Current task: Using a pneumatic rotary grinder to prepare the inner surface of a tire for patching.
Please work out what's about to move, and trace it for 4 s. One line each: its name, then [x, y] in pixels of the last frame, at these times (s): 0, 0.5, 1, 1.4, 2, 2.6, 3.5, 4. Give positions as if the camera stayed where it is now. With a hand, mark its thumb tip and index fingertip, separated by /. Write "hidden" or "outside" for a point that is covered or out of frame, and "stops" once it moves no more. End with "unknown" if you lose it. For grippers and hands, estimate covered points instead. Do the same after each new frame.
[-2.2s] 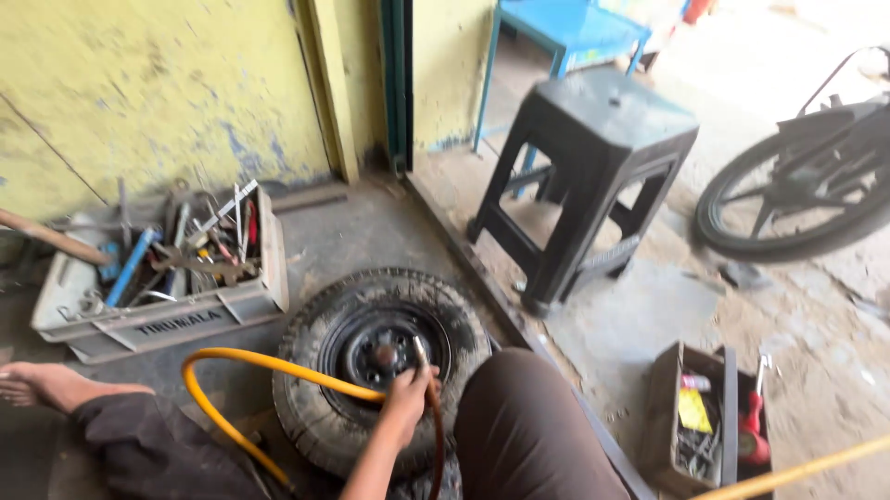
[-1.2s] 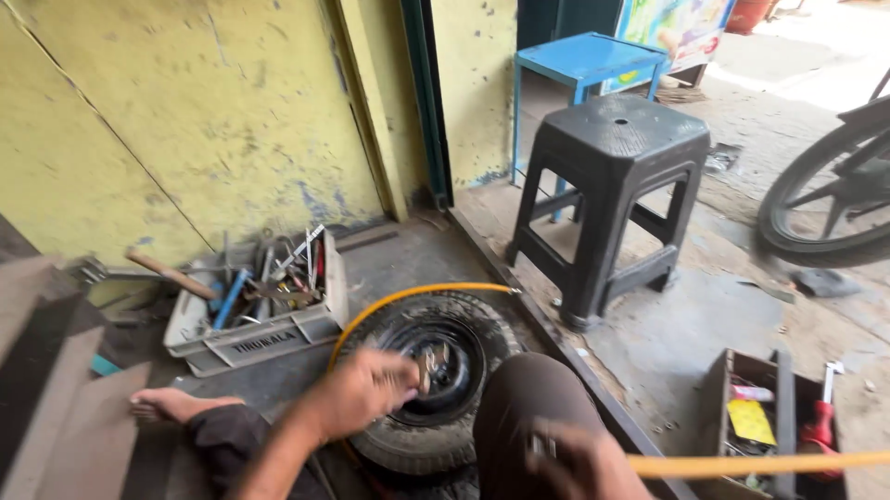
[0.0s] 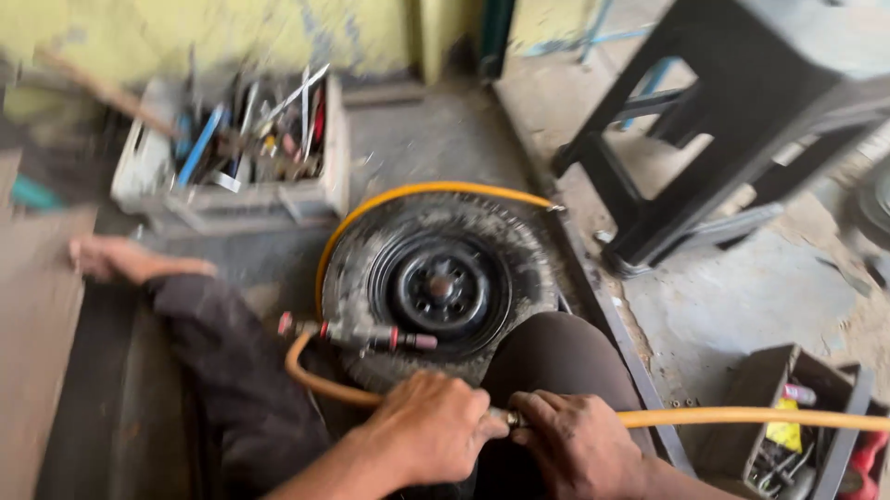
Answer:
small black tire on a rim: [438, 289] [438, 289] [438, 289] [438, 289] [438, 289] [438, 289] [438, 289] [451, 315]
pneumatic grinder with pink stone and short orange hose: [362, 335] [342, 355] [357, 334] [426, 356] [283, 341] [317, 382] [457, 243] [555, 261]
long yellow air supply hose with coupler: [751, 415] [765, 397] [865, 387] outside [839, 409] [752, 308] [833, 314] [833, 314]
left hand: [499, 427]/[466, 431] [442, 376]/[441, 356] [333, 387]/[344, 376] [183, 257]/[191, 248] [157, 255]/[153, 249] [56, 250]/[44, 253] [490, 331]/[465, 302] [336, 381]/[346, 390]
right hand: [518, 444]/[509, 410] [545, 422]/[540, 355] [730, 285]/[606, 284] [689, 398]/[642, 293] [768, 394]/[765, 374] [611, 266]/[618, 254] [457, 269]/[482, 247] [548, 278]/[562, 284]

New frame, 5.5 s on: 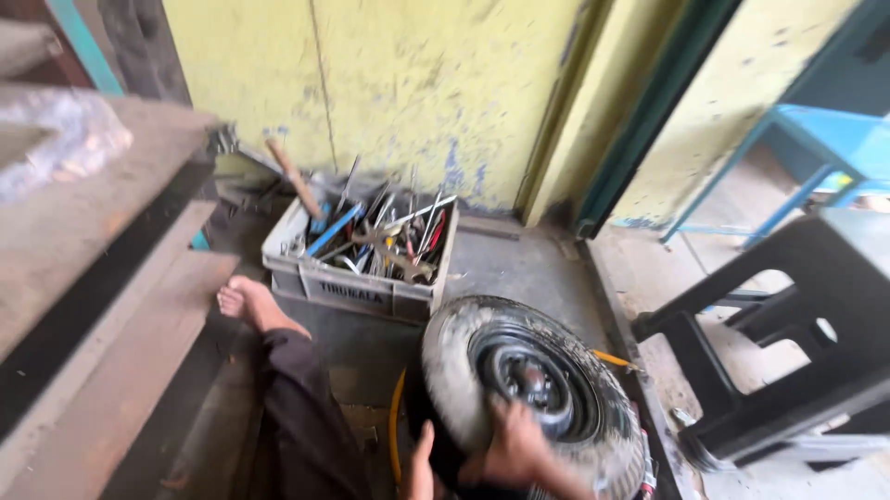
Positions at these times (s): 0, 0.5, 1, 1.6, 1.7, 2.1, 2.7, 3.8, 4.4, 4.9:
small black tire on a rim: [526, 396] [484, 419] [529, 449] [522, 428] [520, 417] [527, 358] [534, 360] [569, 407] [562, 374] [574, 365]
pneumatic grinder with pink stone and short orange hose: [647, 465] [647, 465] [647, 465] [647, 465] [647, 465] [647, 465] [647, 465] [647, 465] [646, 458] [637, 434]
left hand: [340, 343]/[335, 348] [477, 447]/[442, 383] [527, 431]/[492, 366] [497, 452]/[489, 374] [501, 436]/[486, 363] [480, 349]/[497, 370] [483, 339]/[501, 351] [518, 349]/[533, 362] [559, 293]/[541, 287] [562, 305]/[532, 290]
right hand: [470, 473]/[494, 394] [531, 386]/[509, 394] [588, 356]/[573, 370] [601, 327]/[581, 333] [621, 348]/[592, 349] [593, 399]/[550, 392] [607, 355]/[555, 354] [631, 423]/[577, 414] [641, 459]/[651, 472] [623, 444]/[674, 443]

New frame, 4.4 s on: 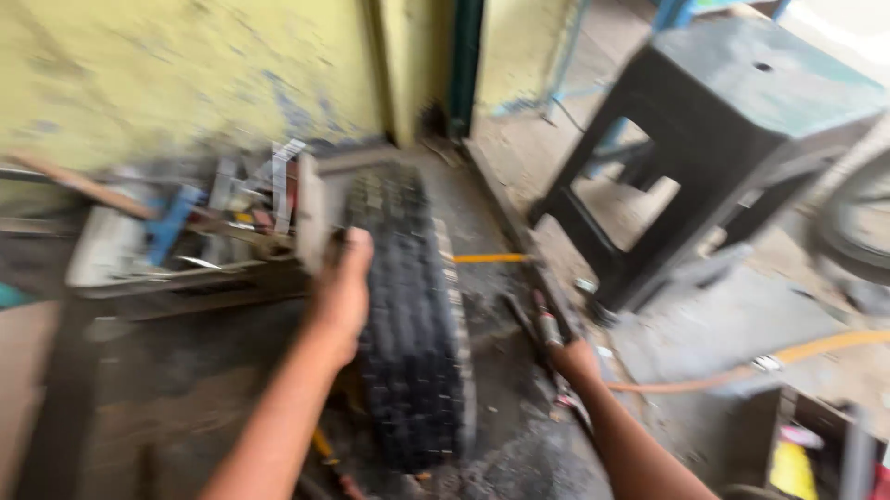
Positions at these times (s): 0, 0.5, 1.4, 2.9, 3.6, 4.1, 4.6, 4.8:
small black tire on a rim: [407, 317] [410, 304] [415, 339] [429, 341] [431, 336] stops
pneumatic grinder with pink stone and short orange hose: [551, 337] [541, 314] [481, 445] [504, 421] [507, 420] [501, 426] [518, 426] [505, 439]
left hand: [358, 234]/[354, 228] [358, 250]/[338, 238] [386, 287]/[362, 261] [402, 302]/[375, 270] [400, 299]/[375, 271] stops
right hand: [544, 342]/[557, 348] [530, 332]/[575, 311] [485, 450]/[503, 408] [485, 439]/[494, 426] [478, 447]/[492, 424] [479, 444]/[491, 427] [489, 446]/[499, 432] [486, 456]/[495, 437]

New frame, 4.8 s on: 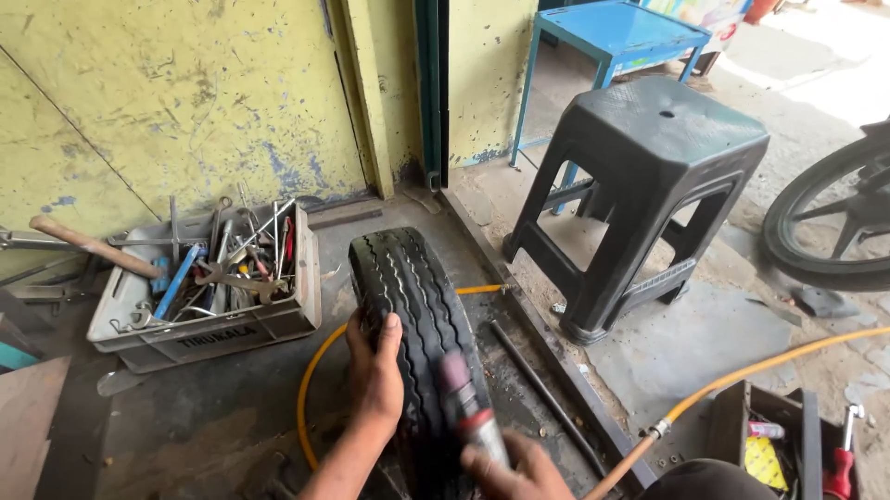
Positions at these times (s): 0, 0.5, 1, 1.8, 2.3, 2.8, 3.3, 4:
small black tire on a rim: [417, 350] [421, 356] [414, 354] [419, 356] [410, 365] [406, 356] [407, 351] [398, 344]
pneumatic grinder with pink stone and short orange hose: [480, 431] [459, 453] [473, 434] [474, 441] [482, 492] hidden hidden outside
left hand: [387, 319]/[366, 306] [388, 321]/[366, 308] [380, 319]/[360, 308] [383, 319]/[366, 306] [366, 307]/[354, 300] [361, 298]/[349, 292] [362, 292]/[347, 287] [364, 366]/[393, 360]
right hand: [469, 455]/[480, 446] [458, 477]/[483, 459] [470, 455]/[484, 446] [467, 466]/[469, 458] outside/[481, 472] unknown

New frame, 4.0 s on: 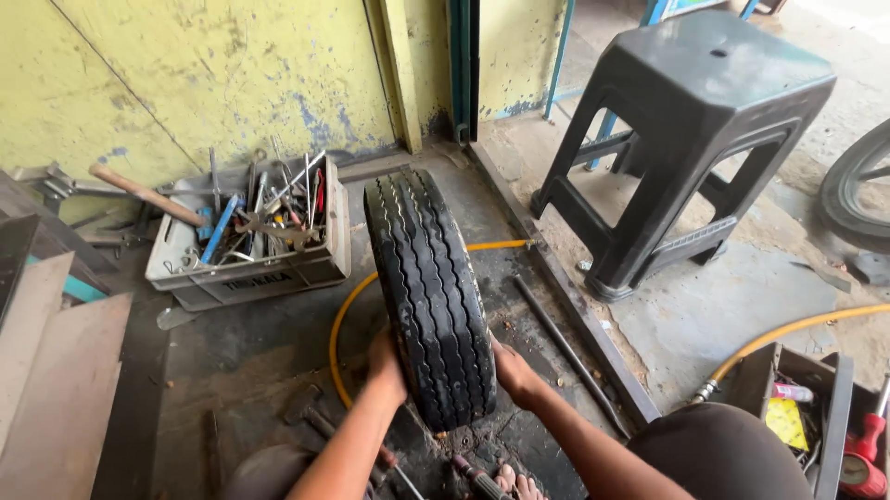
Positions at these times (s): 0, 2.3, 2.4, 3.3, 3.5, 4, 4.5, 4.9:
small black tire on a rim: [430, 299] [431, 233] [445, 268] [436, 300] [439, 310] [433, 321] [436, 317] [445, 325]
pneumatic grinder with pink stone and short orange hose: [483, 482] hidden hidden hidden hidden hidden [557, 441] [542, 404]
left hand: [395, 316]/[424, 313] [435, 236]/[461, 217] [438, 218]/[457, 202] [424, 221]/[428, 212] [426, 219]/[430, 213] [407, 215]/[411, 209] [419, 209]/[422, 204] [432, 235]/[436, 227]
right hand: [487, 334]/[470, 341] [487, 305]/[484, 294] [475, 311]/[489, 286] [503, 341]/[533, 286] [574, 325]/[570, 293] [559, 448]/[558, 438] [584, 459]/[567, 415] [540, 426]/[552, 408]

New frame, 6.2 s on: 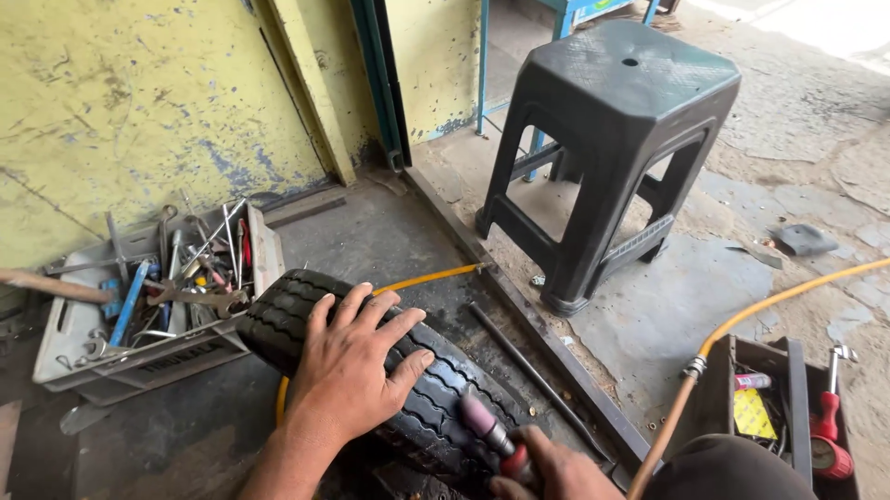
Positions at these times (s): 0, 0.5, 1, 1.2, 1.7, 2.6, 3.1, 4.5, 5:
pneumatic grinder with pink stone and short orange hose: [512, 456] [496, 468] [497, 483] [503, 467] [492, 485] [494, 481] [505, 457] stops
right hand: [506, 483]/[507, 442] [494, 488]/[493, 455] [509, 493]/[504, 461] [508, 485]/[502, 452] [503, 492]/[507, 456] [498, 492]/[501, 460] [500, 483]/[503, 446] [509, 483]/[507, 447] [504, 490]/[509, 459]

